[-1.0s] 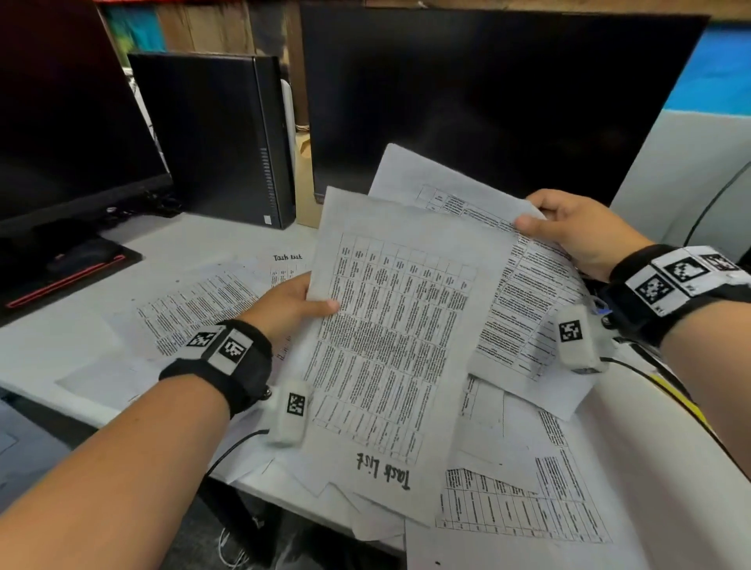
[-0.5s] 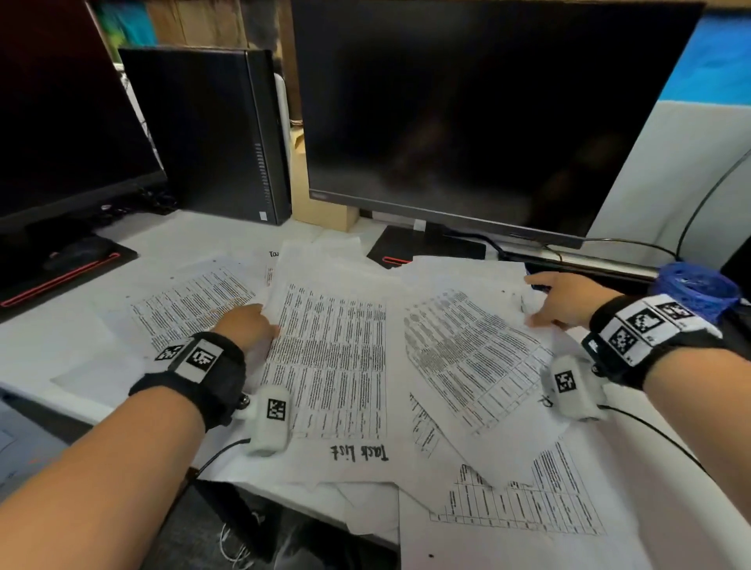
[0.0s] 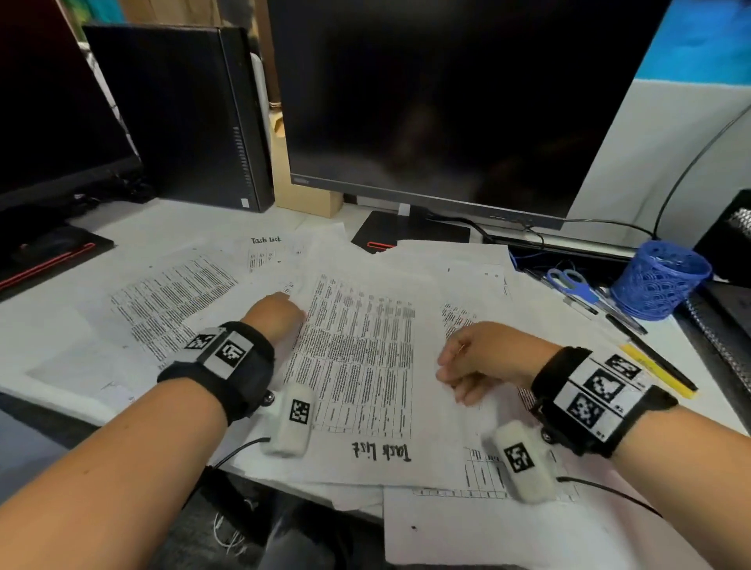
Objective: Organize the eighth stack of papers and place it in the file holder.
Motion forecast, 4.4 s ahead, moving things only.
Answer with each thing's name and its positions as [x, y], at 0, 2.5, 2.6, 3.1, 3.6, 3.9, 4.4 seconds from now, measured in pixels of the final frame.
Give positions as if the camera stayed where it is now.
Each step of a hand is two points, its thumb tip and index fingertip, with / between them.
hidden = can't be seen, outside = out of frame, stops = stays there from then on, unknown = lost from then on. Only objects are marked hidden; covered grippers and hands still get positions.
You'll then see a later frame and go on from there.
paper stack marked Task List: [356, 362] [392, 392] [402, 385] [394, 320] [420, 208] [431, 228] [438, 236]
left hand: [303, 312]/[289, 308] [308, 327]/[299, 339] [301, 321]/[300, 336] [303, 272]/[318, 265] [315, 177]/[305, 142] [343, 175]/[327, 143] [367, 223]/[351, 182]
right hand: [449, 375]/[447, 367] [455, 332]/[458, 338] [466, 320]/[467, 328] [473, 280]/[459, 281] [525, 175]/[515, 157] [527, 170]/[546, 137] [567, 77]/[550, 51]

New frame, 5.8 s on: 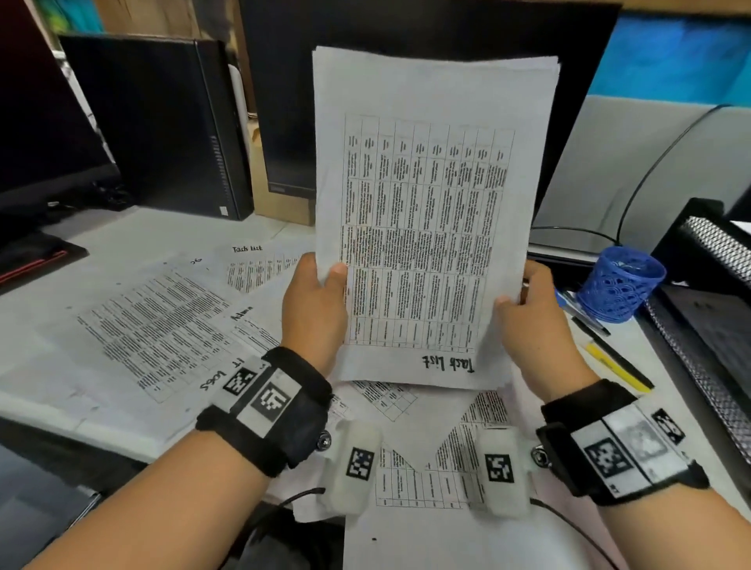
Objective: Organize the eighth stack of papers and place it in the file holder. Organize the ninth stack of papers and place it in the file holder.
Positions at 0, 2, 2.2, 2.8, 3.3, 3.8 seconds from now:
paper stack marked Task List: [426, 223] hidden hidden hidden outside hidden

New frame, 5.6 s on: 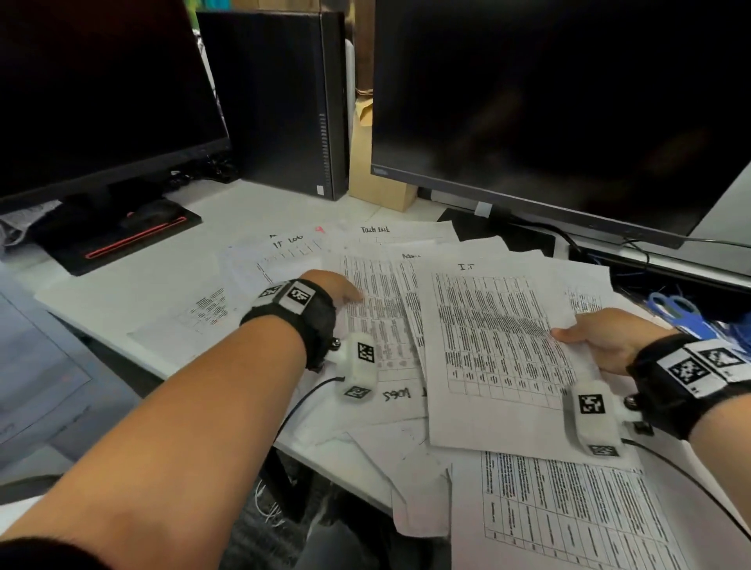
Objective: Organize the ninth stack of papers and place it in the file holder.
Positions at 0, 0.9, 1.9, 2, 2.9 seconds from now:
paper stack marked I.T: [493, 341] [401, 330] [519, 356] [518, 357] [514, 365]
left hand: [361, 299]/[341, 297] [360, 302]/[312, 307] [392, 360]/[383, 335] [384, 339]/[375, 322] [349, 279]/[330, 252]
right hand: [555, 340]/[555, 339] [459, 311]/[461, 321] [577, 343]/[581, 342] [573, 345]/[576, 345] [567, 345]/[566, 341]

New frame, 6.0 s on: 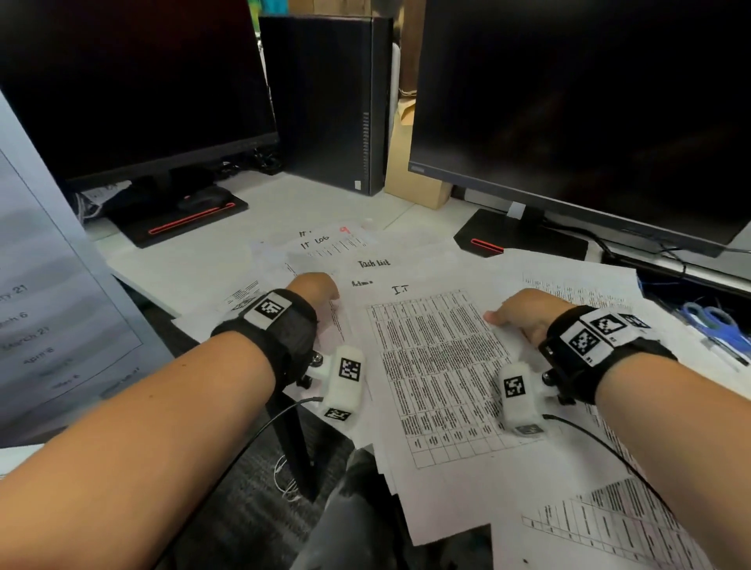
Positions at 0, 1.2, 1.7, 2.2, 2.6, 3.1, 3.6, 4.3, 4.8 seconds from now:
paper stack marked I.T: [440, 374] [582, 235] [574, 226] [590, 236] [594, 226] [713, 339] hidden hidden hidden
left hand: [334, 299]/[329, 285] [519, 131]/[500, 115] [480, 226]/[480, 203] [510, 233]/[506, 212] [510, 232]/[509, 208] [621, 313]/[629, 316] unknown
right hand: [482, 316]/[490, 320] [716, 167]/outside outside [677, 269]/[677, 242] [694, 326]/[682, 308] outside unknown

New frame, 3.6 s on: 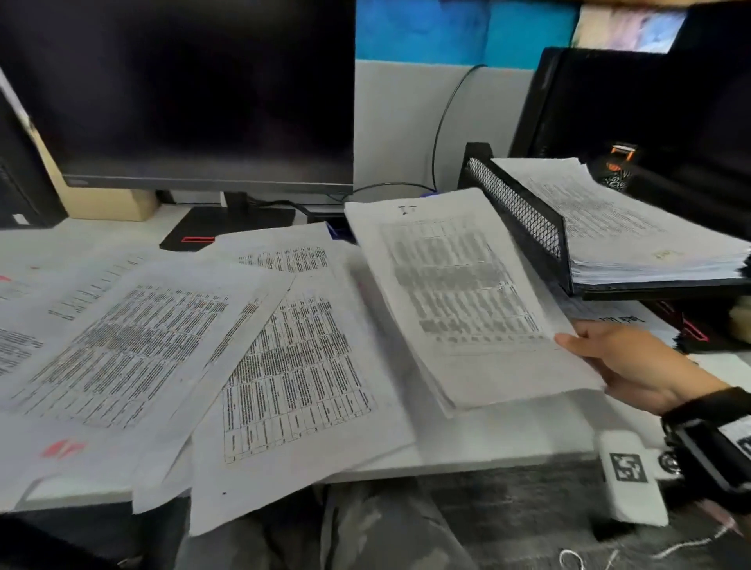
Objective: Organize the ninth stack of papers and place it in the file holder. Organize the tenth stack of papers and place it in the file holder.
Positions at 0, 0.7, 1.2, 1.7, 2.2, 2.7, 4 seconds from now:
paper stack marked HR in red: [129, 353] [129, 353] [129, 353] [129, 353] [129, 353] [129, 353] [210, 306]

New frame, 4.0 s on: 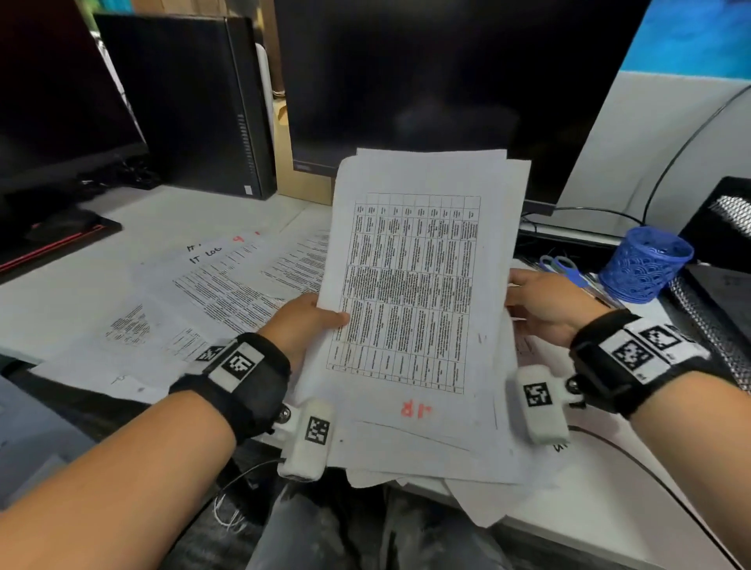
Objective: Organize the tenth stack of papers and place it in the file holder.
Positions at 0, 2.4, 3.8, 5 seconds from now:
paper stack marked HR in red: [411, 306] [452, 333] [424, 281] [443, 349]
left hand: [350, 316]/[349, 308] [226, 314]/[215, 312] [258, 270]/[248, 259] [353, 307]/[328, 322]
right hand: [493, 298]/[477, 287] [491, 335]/[504, 324] [494, 285]/[472, 274] [507, 333]/[501, 333]

